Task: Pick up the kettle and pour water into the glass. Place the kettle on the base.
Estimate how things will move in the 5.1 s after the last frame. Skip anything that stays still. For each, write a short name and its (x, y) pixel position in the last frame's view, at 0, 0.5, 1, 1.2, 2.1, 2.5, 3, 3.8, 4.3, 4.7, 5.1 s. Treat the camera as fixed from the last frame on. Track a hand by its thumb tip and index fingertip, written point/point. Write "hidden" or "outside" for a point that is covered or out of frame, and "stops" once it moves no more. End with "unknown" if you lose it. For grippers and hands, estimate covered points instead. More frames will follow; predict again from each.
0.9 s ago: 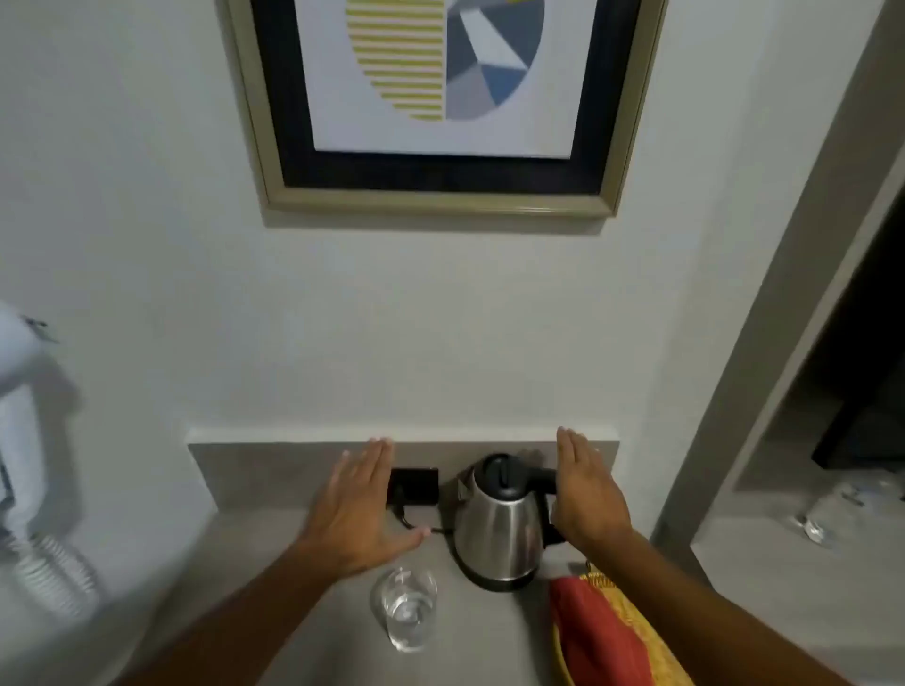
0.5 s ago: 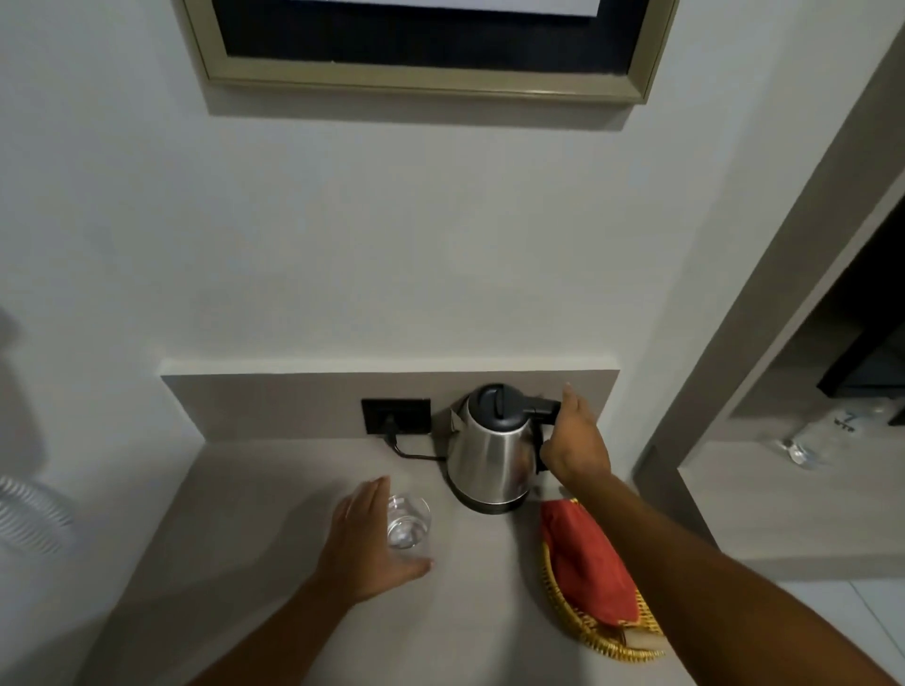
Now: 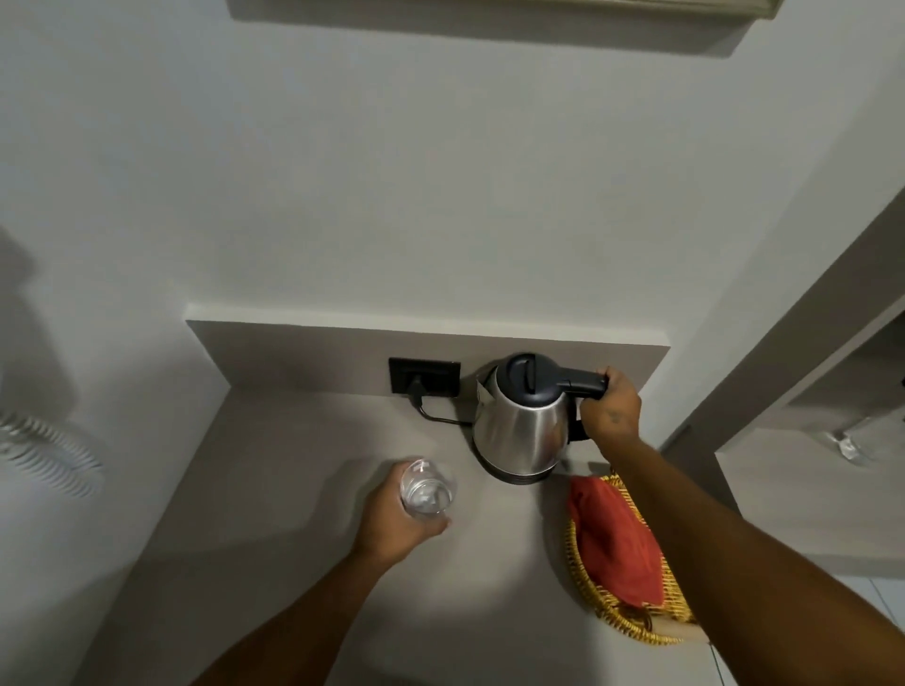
stainless steel electric kettle: (522, 414) (481, 421) (474, 421) (477, 421) (483, 408) (483, 413) (479, 432) (518, 413) (525, 433) (519, 415) (519, 415)
red cloth: (615, 543) (615, 543) (615, 543) (615, 543) (615, 543) (615, 543) (615, 543) (615, 543) (615, 543) (610, 549) (602, 518)
left hand: (449, 532)/(426, 472) (443, 536)/(423, 481) (442, 532)/(422, 482) (442, 531)/(422, 482) (444, 534)/(422, 482) (446, 534)/(421, 483) (443, 536)/(422, 483) (445, 537)/(426, 476) (442, 549)/(428, 489) (446, 566)/(418, 495) (435, 536)/(399, 468)
right hand: (590, 405)/(585, 388) (485, 388)/(481, 384) (456, 403)/(448, 389) (457, 399)/(449, 386) (461, 374)/(446, 359) (461, 377)/(449, 363) (502, 389)/(493, 382) (594, 407)/(582, 383) (594, 427)/(592, 397) (577, 544)/(607, 514) (588, 512)/(601, 487)

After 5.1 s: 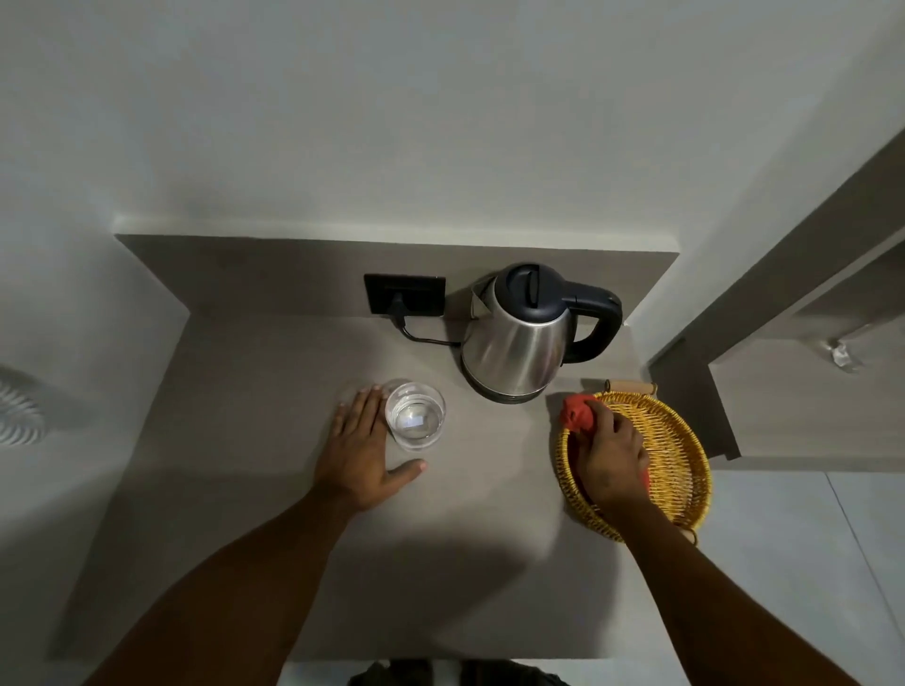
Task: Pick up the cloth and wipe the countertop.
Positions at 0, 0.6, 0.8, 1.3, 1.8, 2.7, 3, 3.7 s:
clear drinking glass: (414, 414) (414, 414) (406, 419) (364, 385) (305, 403) (400, 417) (443, 406) (404, 419)
red cloth: (594, 436) (479, 447) (484, 447) (403, 453) (409, 523) (471, 429) (517, 422) (606, 436)
left hand: (424, 459)/(383, 393) (425, 462)/(384, 394) (438, 463)/(409, 390) (407, 416)/(371, 362) (362, 437)/(326, 383) (428, 452)/(401, 396) (472, 442)/(449, 384) (420, 464)/(387, 399)
right hand: (580, 429)/(593, 405) (466, 448)/(491, 417) (466, 453)/(489, 418) (363, 467)/(360, 437) (398, 556)/(387, 511) (451, 443)/(461, 405) (495, 447)/(506, 394) (579, 430)/(601, 404)

